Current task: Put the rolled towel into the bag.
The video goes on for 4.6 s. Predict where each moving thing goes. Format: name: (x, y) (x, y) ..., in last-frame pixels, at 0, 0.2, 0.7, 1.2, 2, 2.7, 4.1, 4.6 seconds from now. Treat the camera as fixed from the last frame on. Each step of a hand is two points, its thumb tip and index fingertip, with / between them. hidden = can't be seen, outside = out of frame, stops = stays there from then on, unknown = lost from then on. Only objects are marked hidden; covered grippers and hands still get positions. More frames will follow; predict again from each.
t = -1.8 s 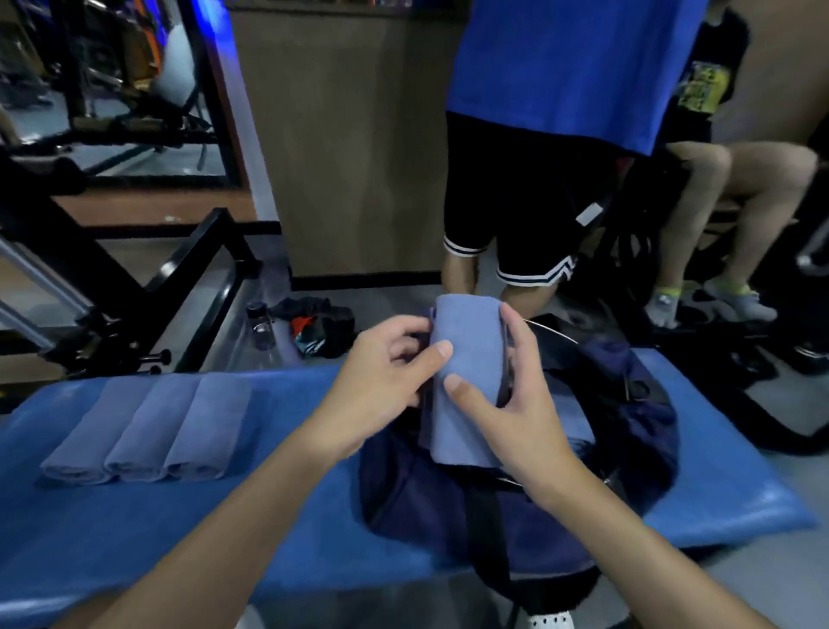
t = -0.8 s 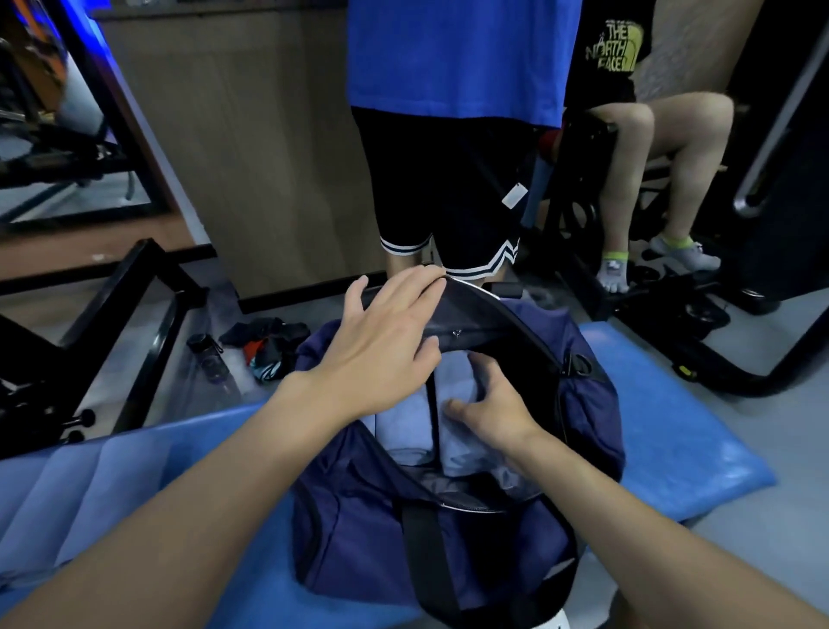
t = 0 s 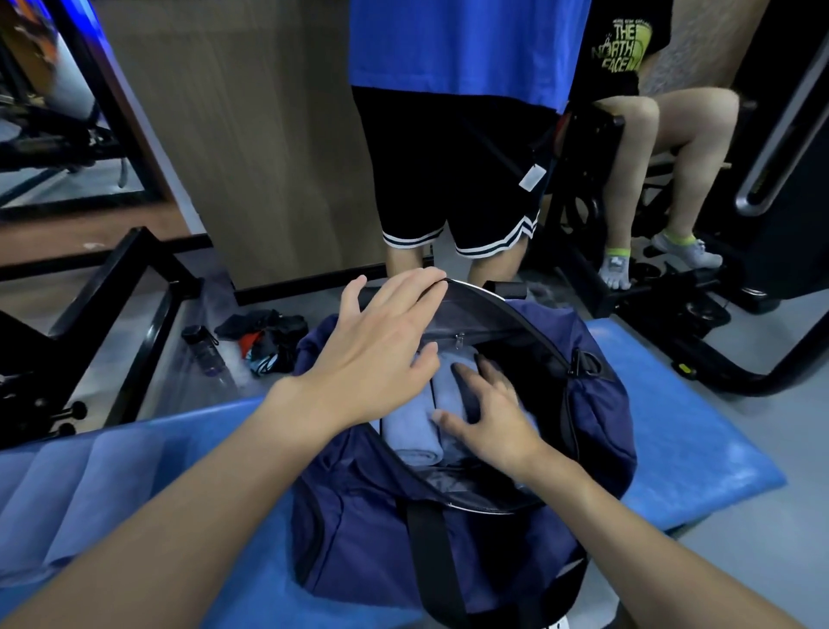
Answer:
rolled blue towel: (106, 494) (106, 494) (106, 494) (106, 494) (109, 492) (146, 470) (528, 409) (527, 391)
navy duffel bag: (460, 454) (460, 457) (461, 451) (462, 420) (462, 420) (462, 420) (435, 458) (437, 454)
left hand: (432, 338)/(441, 279) (433, 343)/(442, 281) (422, 355)/(435, 292) (286, 411)/(289, 344) (61, 543)/(70, 504) (80, 460)/(79, 414) (518, 365)/(497, 355) (511, 357)/(511, 363)
right hand: (430, 411)/(455, 358) (435, 422)/(455, 359) (437, 433)/(454, 363) (322, 458)/(319, 416) (86, 495)/(133, 482) (118, 486)/(149, 428) (556, 428)/(554, 325) (572, 436)/(568, 315)

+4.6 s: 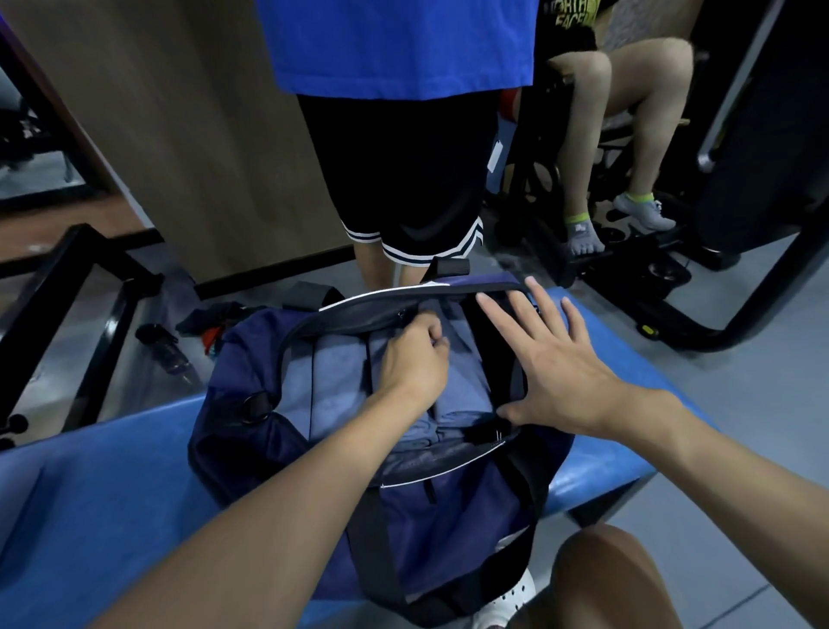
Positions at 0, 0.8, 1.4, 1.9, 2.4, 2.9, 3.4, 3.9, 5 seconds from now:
rolled blue towel: (16, 506) (16, 506) (16, 506) (16, 506) (16, 506) (16, 506) (27, 513) (44, 477) (430, 409)
navy duffel bag: (385, 438) (383, 440) (384, 440) (387, 440) (408, 403) (408, 403) (408, 403) (408, 403) (416, 431)
left hand: (440, 336)/(440, 342) (482, 393)/(447, 335) (464, 393)/(449, 345) (449, 386)/(440, 351) (235, 374)/(260, 355) outside outside outside (323, 343)/(332, 296)
right hand: (500, 412)/(485, 289) (496, 409)/(491, 285) (496, 413)/(494, 290) (498, 414)/(492, 299) (299, 401)/(289, 351) outside outside outside (391, 409)/(429, 323)

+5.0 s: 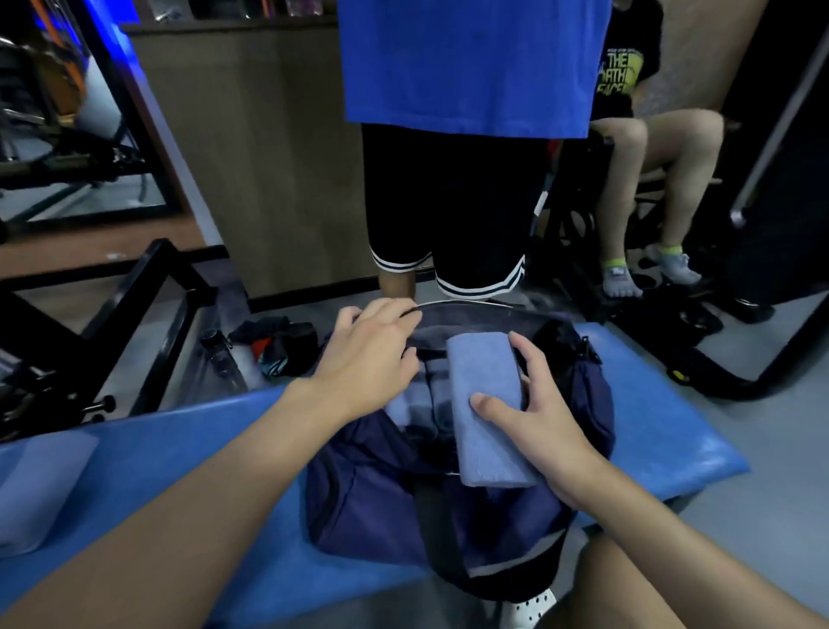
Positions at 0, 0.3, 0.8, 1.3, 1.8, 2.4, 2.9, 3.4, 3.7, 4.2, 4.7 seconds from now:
rolled blue towel: (490, 409) (463, 392) (419, 373) (386, 363) (384, 368) hidden hidden hidden hidden (403, 368) (403, 368)
rolled blue towel: (39, 490) (39, 490) (39, 490) (39, 490) (39, 490) (39, 490) (39, 490) (33, 488) (66, 471) (178, 410) (410, 389)
navy duffel bag: (456, 444) (458, 437) (460, 438) (465, 439) (467, 441) (457, 408) stops
left hand: (413, 343)/(419, 308) (402, 366)/(389, 289) (345, 369)/(364, 278) (337, 373)/(355, 281) (345, 379)/(354, 288) (318, 394)/(303, 319) (30, 467)/(18, 452) (14, 510)/outside (48, 494)/(60, 485) (175, 406)/(162, 362) (406, 362)/(397, 343)
right hand: (471, 396)/(504, 332) (447, 373)/(472, 330) (401, 351)/(415, 325) (366, 365)/(396, 326) (357, 391)/(379, 334) (320, 390)/(325, 357) (80, 487)/(88, 483) (45, 478)/(90, 476) (54, 467)/(93, 464) (166, 415)/(202, 379) (481, 390)/(484, 357)

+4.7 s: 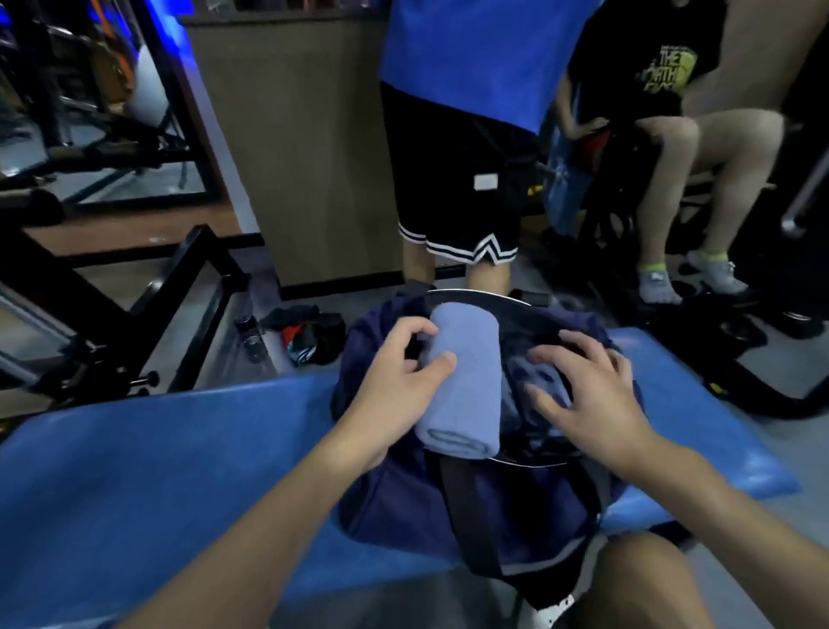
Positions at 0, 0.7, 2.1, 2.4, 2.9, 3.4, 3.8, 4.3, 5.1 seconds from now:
rolled blue towel: (461, 380) (529, 360) (427, 361) stops
navy duffel bag: (482, 438) (478, 433) (479, 438) (481, 433) (410, 442) (400, 447) (395, 453) (397, 449) (399, 445)
left hand: (456, 354)/(447, 335) (511, 333)/(503, 324) (410, 419)/(393, 406) (396, 373)/(377, 389) (314, 365)/(283, 379) (512, 379)/(503, 382) (487, 368)/(476, 392) (501, 366)/(496, 375) (560, 355)/(555, 360)
right hand: (526, 387)/(529, 354) (558, 425)/(562, 312) (598, 411)/(601, 417) (605, 384)/(606, 387) (517, 398)/(551, 400) (522, 393)/(547, 393) (549, 394)/(564, 390) (560, 389)/(552, 373) (558, 369)/(573, 334)

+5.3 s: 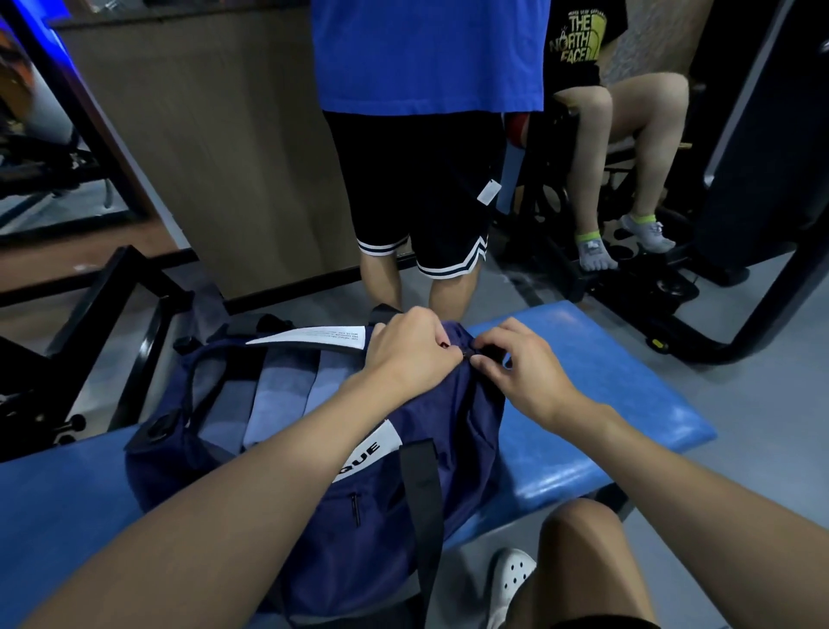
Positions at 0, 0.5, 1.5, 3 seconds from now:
left hand: (451, 345)/(442, 355) (400, 349)/(384, 367) (255, 369)/(239, 387) (132, 365)/(126, 367)
right hand: (474, 356)/(473, 351) (427, 368)/(434, 367) (355, 375)/(367, 372) (417, 312)/(412, 313)

